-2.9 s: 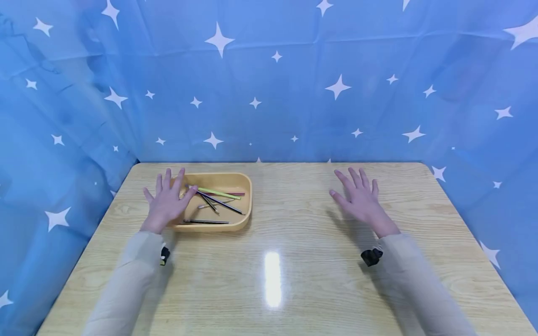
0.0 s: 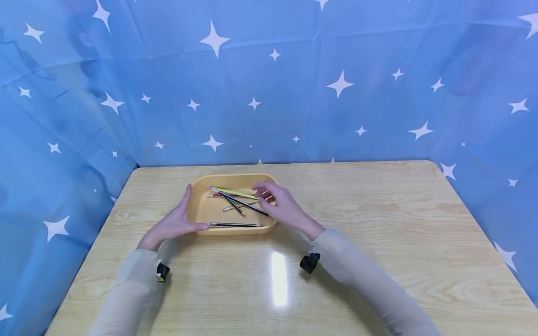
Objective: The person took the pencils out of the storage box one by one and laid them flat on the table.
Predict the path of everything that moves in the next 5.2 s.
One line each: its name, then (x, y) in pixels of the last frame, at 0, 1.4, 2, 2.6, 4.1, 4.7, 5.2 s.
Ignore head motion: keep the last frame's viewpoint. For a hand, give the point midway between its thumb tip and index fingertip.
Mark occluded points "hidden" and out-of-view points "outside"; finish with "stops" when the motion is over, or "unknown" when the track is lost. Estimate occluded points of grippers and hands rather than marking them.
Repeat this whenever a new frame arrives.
long dark blue pencil: hidden (240, 204) (242, 201) (240, 202) (247, 187) (271, 184) (293, 192)
right hand: (262, 195) (244, 198) (242, 201) (242, 202) (252, 186) (275, 181) (298, 188)

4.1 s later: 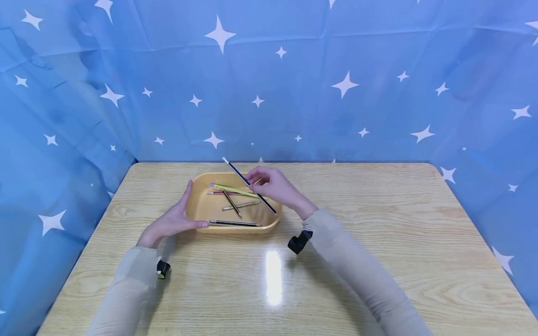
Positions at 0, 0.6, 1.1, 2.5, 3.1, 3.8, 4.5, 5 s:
long dark blue pencil: (250, 186) (273, 183) (295, 191) (347, 200) (362, 205) (377, 209) stops
right hand: (254, 184) (278, 180) (300, 187) (352, 191) (369, 196) (382, 200) stops

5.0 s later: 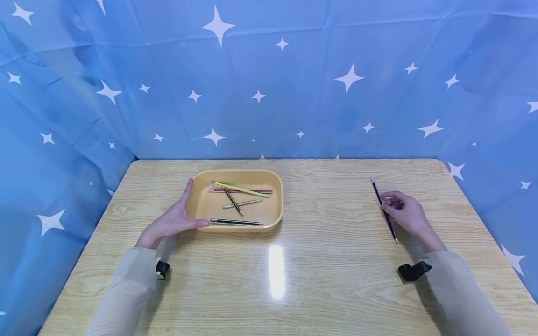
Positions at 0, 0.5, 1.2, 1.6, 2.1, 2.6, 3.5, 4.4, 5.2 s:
right hand: (389, 201) (387, 196) (355, 200) (334, 201) (315, 200) (294, 195) (262, 192) (237, 201) (232, 196)

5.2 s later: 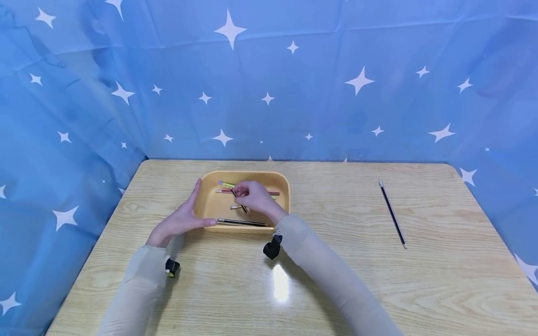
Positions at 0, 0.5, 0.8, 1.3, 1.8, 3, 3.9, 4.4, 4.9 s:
short black striped pencil: (240, 201) (239, 199) (239, 199) (237, 201) (234, 200) (234, 194) (234, 193) (242, 188) (279, 173)
right hand: (240, 196) (243, 197) (245, 200) (244, 201) (238, 200) (239, 195) (241, 193) (249, 187) (287, 173)

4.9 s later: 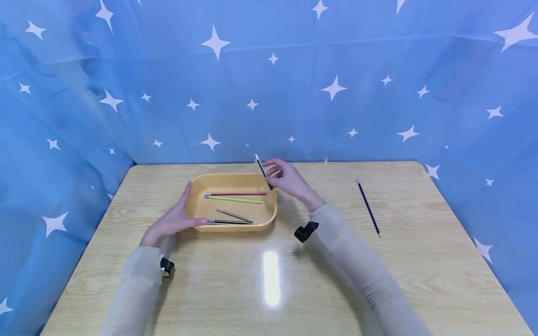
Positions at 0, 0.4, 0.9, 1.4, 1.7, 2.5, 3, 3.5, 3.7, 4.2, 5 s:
short black striped pencil: (264, 173) (289, 179) (314, 184) (345, 187) (359, 185) (371, 196) stops
right hand: (271, 173) (296, 178) (321, 182) (353, 185) (367, 182) (379, 196) (379, 198) (379, 198) (380, 197) (380, 192) (355, 192)

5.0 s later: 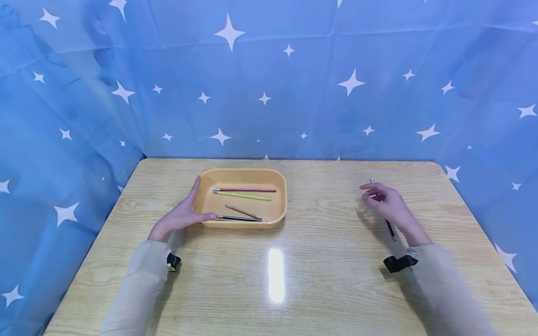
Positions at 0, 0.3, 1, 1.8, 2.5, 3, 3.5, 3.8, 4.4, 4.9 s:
right hand: (370, 192) (351, 195) (311, 195) (276, 199) (256, 200) (249, 202) (244, 210) (245, 211) (250, 206) (249, 206)

